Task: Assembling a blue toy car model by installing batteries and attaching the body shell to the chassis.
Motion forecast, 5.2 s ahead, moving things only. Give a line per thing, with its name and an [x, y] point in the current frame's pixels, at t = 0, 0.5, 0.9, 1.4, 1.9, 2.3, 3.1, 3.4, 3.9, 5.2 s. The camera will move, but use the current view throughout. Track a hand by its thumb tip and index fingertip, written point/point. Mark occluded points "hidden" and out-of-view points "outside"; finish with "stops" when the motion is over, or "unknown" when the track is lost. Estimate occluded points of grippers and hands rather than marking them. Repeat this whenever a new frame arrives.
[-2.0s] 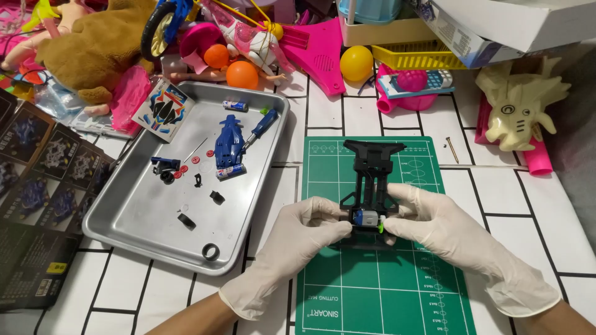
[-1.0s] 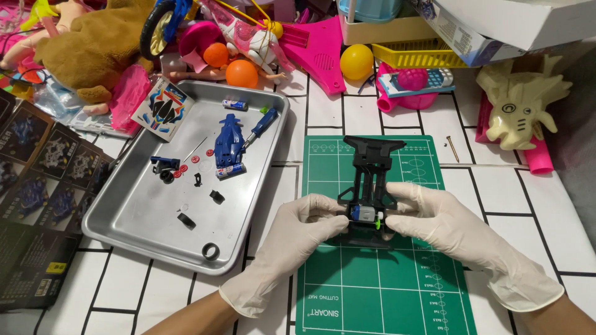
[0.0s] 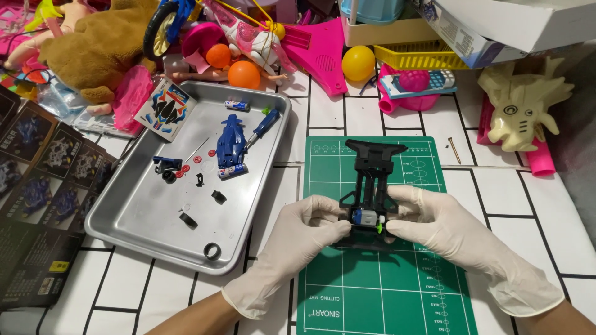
black toy car chassis with motor: [371, 194] [356, 209] [359, 229] [362, 242] [365, 244] [367, 245] [364, 234] [365, 233] [360, 235] [360, 235]
left hand: [348, 228]/[343, 216] [358, 231]/[352, 228] [349, 226]/[357, 217] [358, 234]/[358, 238] [360, 234]/[354, 245] [360, 236]/[352, 248] [353, 229]/[345, 208] [345, 224]/[342, 208] [320, 195]/[319, 196] [255, 190]/[240, 152]
right hand: [390, 226]/[384, 188] [375, 230]/[365, 200] [370, 229]/[363, 201] [369, 225]/[376, 189] [370, 220]/[378, 201] [374, 216]/[377, 200] [379, 209]/[376, 190] [379, 206]/[377, 190] [377, 208]/[377, 191] [382, 210]/[382, 190]

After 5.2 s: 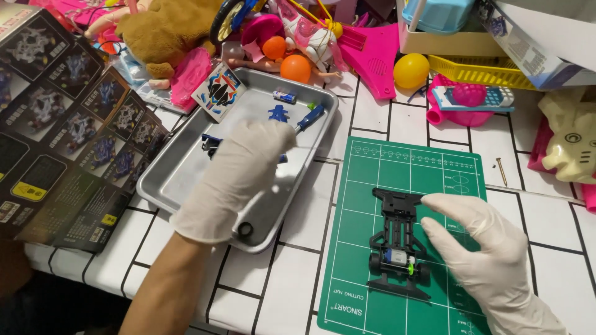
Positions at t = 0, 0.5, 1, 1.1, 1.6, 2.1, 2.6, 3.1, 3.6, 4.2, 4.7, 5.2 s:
thin metal axle rod: hidden [399, 238] [407, 230] [407, 223] [411, 214] [420, 214] [413, 224] [410, 226] [407, 226] [408, 231] [409, 235] hidden
small black wheel hub: [257, 181] [257, 181] [257, 181] [260, 179] [279, 167] [408, 217] [403, 223] [399, 222] [399, 222] [402, 237] stops
left hand: [295, 182]/[288, 142] [380, 228]/[369, 239] [342, 197]/[319, 203] [284, 171]/[277, 168] [286, 183]/[277, 166] [404, 231]/[417, 204] [393, 226]/[406, 210] [394, 229]/[406, 213] [393, 231]/[403, 210] [392, 238]/[419, 222] [395, 235]/[408, 218] [394, 240]/[405, 227]
right hand: [425, 220]/[429, 200] [407, 242]/[406, 227] [422, 230]/[411, 221] [422, 234]/[419, 220] [421, 228]/[423, 217] [438, 233]/[423, 215] [422, 236]/[416, 228] [420, 240]/[414, 229] [419, 243]/[410, 229] [421, 243]/[411, 258] [420, 251]/[410, 239] [426, 247]/[416, 233]

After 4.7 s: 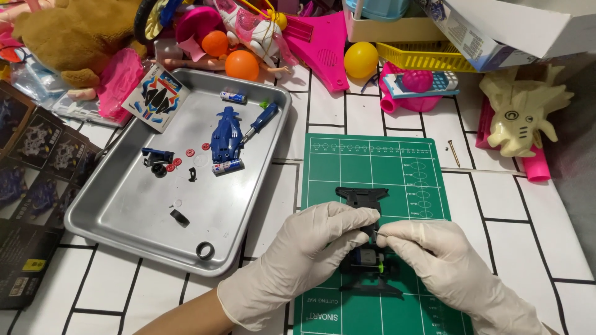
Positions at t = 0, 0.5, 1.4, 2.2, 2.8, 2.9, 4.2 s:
small black wheel hub: [370, 230] [371, 233] [376, 243] [371, 235] [369, 240] [368, 237] [368, 234]
left hand: [363, 233]/[374, 215] [363, 239]/[372, 224] [361, 246]/[387, 228] [364, 244]/[370, 224] [356, 243]/[367, 224] [364, 253]/[366, 229] [365, 245]/[367, 224]
right hand: [390, 245]/[378, 234] [394, 241]/[383, 229] [391, 242]/[383, 258] [394, 245]/[382, 231] [385, 248]/[373, 251] [385, 252]/[376, 239] [381, 251]/[373, 234]

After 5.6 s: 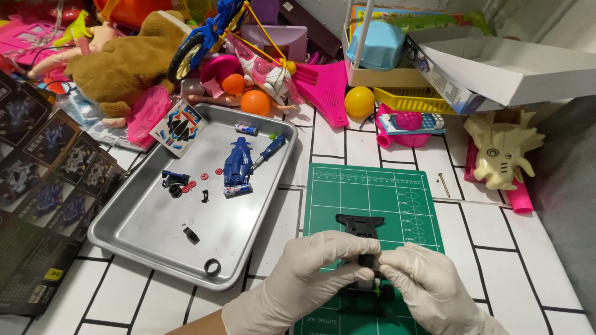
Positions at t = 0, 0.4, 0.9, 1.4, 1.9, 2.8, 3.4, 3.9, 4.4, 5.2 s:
small black wheel hub: [367, 261] [370, 260] [369, 263] [368, 269] [368, 269] [369, 258] [368, 263] [369, 260] [372, 258] [384, 243]
left hand: [372, 275]/[373, 247] [367, 271]/[371, 250] [364, 275]/[367, 254] [363, 280]/[367, 263] [362, 283]/[366, 263] [361, 269]/[366, 245] [364, 272]/[371, 251] [364, 273]/[370, 248] [342, 264]/[345, 243] [207, 259]/[220, 260]
right hand: [386, 271]/[376, 260] [385, 272]/[376, 262] [382, 276]/[377, 260] [383, 275]/[374, 265] [383, 275]/[374, 265] [383, 271]/[377, 261] [382, 271]/[373, 267] [380, 271]/[374, 265] [379, 270]/[371, 258] [394, 256]/[389, 246]

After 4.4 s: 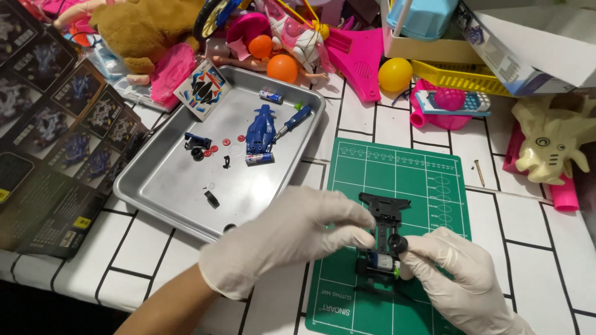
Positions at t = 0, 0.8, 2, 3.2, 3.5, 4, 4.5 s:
small black wheel hub: [398, 244] [410, 230] [413, 225] [402, 240] [401, 243] stops
black rubber tire ring: [229, 228] [231, 229] [393, 213] [399, 238] [400, 241] stops
left hand: [367, 247]/[371, 226] [226, 226]/[238, 229] [385, 224]/[394, 200] [394, 254]/[402, 226] [394, 258]/[399, 230] stops
right hand: [404, 257]/[397, 243] [419, 244]/[414, 233] [421, 234]/[419, 225] [409, 247]/[407, 240] [409, 248]/[406, 245] stops

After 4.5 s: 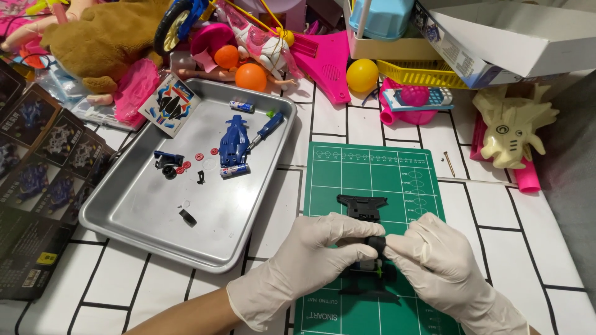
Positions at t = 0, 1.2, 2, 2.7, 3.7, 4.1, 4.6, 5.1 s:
left hand: [373, 257]/[375, 231] [371, 258]/[379, 238] [371, 259]/[380, 236] [374, 263]/[375, 234] [369, 259]/[376, 237] [369, 257]/[375, 236] [368, 257]/[376, 238] [370, 274]/[370, 242]

